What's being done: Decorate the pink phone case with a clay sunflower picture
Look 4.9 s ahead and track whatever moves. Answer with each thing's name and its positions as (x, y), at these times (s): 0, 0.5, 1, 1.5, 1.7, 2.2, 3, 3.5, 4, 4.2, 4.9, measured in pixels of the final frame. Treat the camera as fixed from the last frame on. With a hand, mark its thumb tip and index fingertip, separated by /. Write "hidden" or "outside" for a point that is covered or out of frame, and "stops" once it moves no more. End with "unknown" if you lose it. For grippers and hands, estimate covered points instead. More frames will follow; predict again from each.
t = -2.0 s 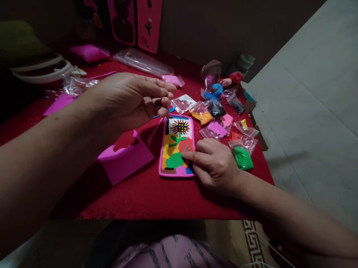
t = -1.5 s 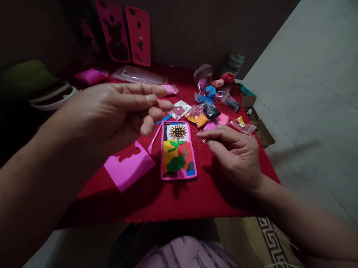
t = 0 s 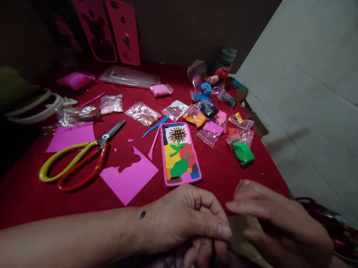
small green clay ball: hidden hidden (222, 182) (214, 176) (213, 175) (216, 179) (221, 187) (225, 193) (228, 185) (228, 186) (230, 184)
thin green clay strip: hidden hidden hidden hidden hidden hidden hidden hidden (221, 210) (222, 217) hidden
left hand: (236, 233)/(227, 236) (244, 237)/(220, 222) (231, 264)/(224, 257) (230, 262)/(224, 259) (230, 260)/(225, 256) (232, 261)/(222, 254) (214, 211)/(211, 209) (211, 197)/(210, 206) (220, 206)/(227, 218) (221, 214)/(227, 224) (228, 221)/(225, 222)
right hand: (243, 229)/(230, 215) (225, 230)/(215, 224) (218, 183)/(219, 178) (211, 176)/(209, 173) (211, 175)/(209, 173) (214, 179)/(214, 177) (214, 202)/(217, 216) (224, 191)/(222, 193) (228, 184)/(225, 181) (229, 186)/(228, 182) (230, 186)/(228, 175)

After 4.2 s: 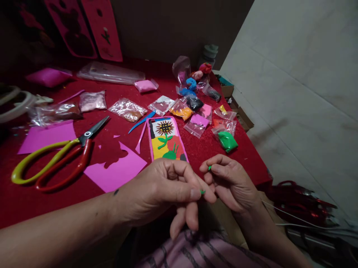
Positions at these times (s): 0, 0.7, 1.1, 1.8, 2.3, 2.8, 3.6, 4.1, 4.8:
small green clay ball: (210, 168) (211, 166) (212, 166) (214, 168) (210, 168) (206, 168) (206, 169) (209, 159) (153, 164)
thin green clay strip: (202, 193) hidden hidden hidden hidden (204, 211) (202, 207) (197, 179) (67, 81)
left hand: (202, 191)/(207, 197) (208, 195)/(207, 198) (206, 184)/(207, 195) (216, 222)/(203, 216) (207, 211)/(207, 215) (205, 213)/(210, 220) (202, 208)/(207, 215) (198, 178)/(202, 188) (76, 82)/(63, 79)
right hand: (211, 167)/(211, 165) (211, 167)/(210, 159) (214, 166)/(213, 163) (213, 170)/(214, 171) (209, 167)/(208, 169) (206, 167)/(205, 164) (205, 169)/(205, 162) (208, 159)/(206, 152) (137, 163)/(123, 169)

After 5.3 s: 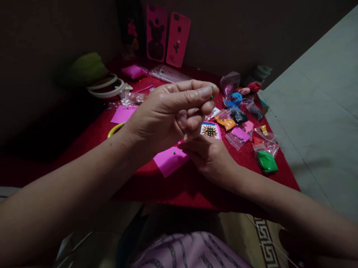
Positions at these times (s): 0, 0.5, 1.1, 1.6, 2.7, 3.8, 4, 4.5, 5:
thin green clay strip: (212, 95) (237, 146) hidden hidden (254, 136) (260, 136) (261, 137) (260, 138) (257, 138)
left hand: (211, 91)/(218, 94) (240, 145)/(239, 150) (241, 147)/(253, 152) (263, 254)/outside (261, 243)/(266, 252) (256, 241)/(264, 253) (257, 240)/(265, 252) (256, 239)/(266, 255) (257, 240)/(268, 256)
right hand: (185, 148)/(176, 151) (243, 147)/(241, 129) (252, 140)/(252, 136) (263, 125)/(255, 132) (257, 132)/(248, 137) (263, 130)/(257, 139) (264, 132)/(254, 141) (264, 136)/(254, 137) (261, 134)/(252, 136)

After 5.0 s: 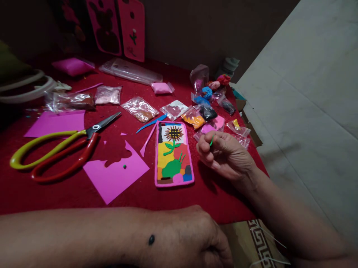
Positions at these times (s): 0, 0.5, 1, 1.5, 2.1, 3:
thin green clay strip: (211, 142) (213, 142) (216, 143) (213, 144) (212, 143) (194, 161)
right hand: (212, 138)/(208, 140) (212, 136)/(211, 144) (215, 139)/(212, 144) (214, 138)/(210, 141) (211, 141)/(211, 144) (190, 159)/(195, 159)

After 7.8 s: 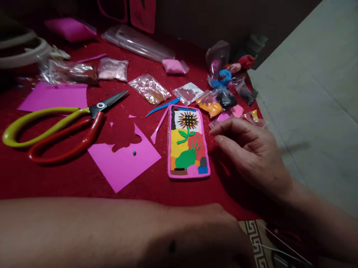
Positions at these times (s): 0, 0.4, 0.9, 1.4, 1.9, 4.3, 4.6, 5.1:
pink phone case with clay sunflower: (188, 141) (188, 141) (188, 141) (188, 141) (188, 141) (205, 139) (214, 130) (219, 131)
right hand: (218, 137)/(211, 137) (216, 140)/(204, 138) (215, 139)/(207, 133) (219, 139)/(214, 129) (220, 138)/(216, 133) (220, 122)/(225, 128) (228, 116)/(226, 119) (234, 114)/(231, 116)

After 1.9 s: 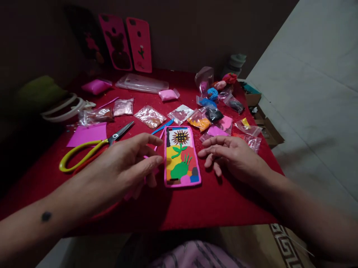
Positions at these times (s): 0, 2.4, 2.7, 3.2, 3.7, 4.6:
pink phone case with clay sunflower: (181, 156) (193, 152) (200, 144) (204, 144) (198, 147) (199, 147)
left hand: (170, 159)/(166, 150) (191, 267)/outside (146, 147)/(149, 153) (156, 131)/(156, 133) (156, 132)/(154, 133) (153, 135)/(151, 132)
right hand: (206, 150)/(203, 146) (200, 139)/(206, 142) (206, 133)/(206, 135) (210, 131)/(208, 133) (207, 133)/(205, 135) (208, 133)/(203, 134)

